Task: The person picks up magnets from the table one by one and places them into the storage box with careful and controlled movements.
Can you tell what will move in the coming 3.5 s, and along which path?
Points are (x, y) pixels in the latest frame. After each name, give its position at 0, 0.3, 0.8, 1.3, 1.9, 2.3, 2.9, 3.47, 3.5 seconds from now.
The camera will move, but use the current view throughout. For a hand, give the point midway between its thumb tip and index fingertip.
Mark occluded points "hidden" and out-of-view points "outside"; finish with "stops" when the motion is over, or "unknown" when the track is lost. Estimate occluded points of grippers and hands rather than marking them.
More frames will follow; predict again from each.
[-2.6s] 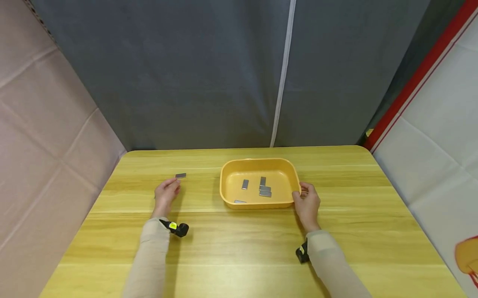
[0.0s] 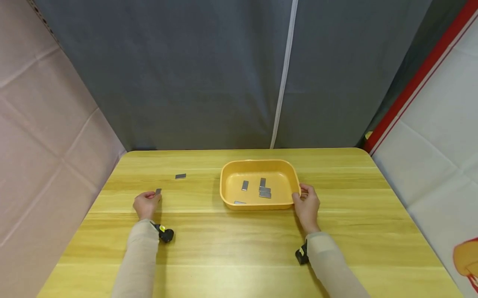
small silver rectangular magnet: (158, 192) (158, 193) (160, 192) (160, 191) (159, 192) (166, 188) (188, 175) (216, 174) (217, 174)
left hand: (154, 195) (156, 196) (157, 196) (155, 195) (155, 195) (163, 190) (187, 179) (215, 178) (215, 178)

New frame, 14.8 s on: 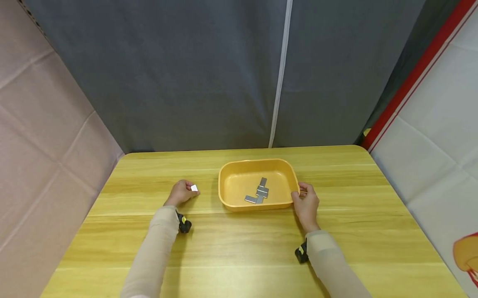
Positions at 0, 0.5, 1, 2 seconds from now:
small silver rectangular magnet: (194, 188) (192, 189) (197, 188) (228, 174)
left hand: (194, 191) (191, 189) (195, 186) (225, 171)

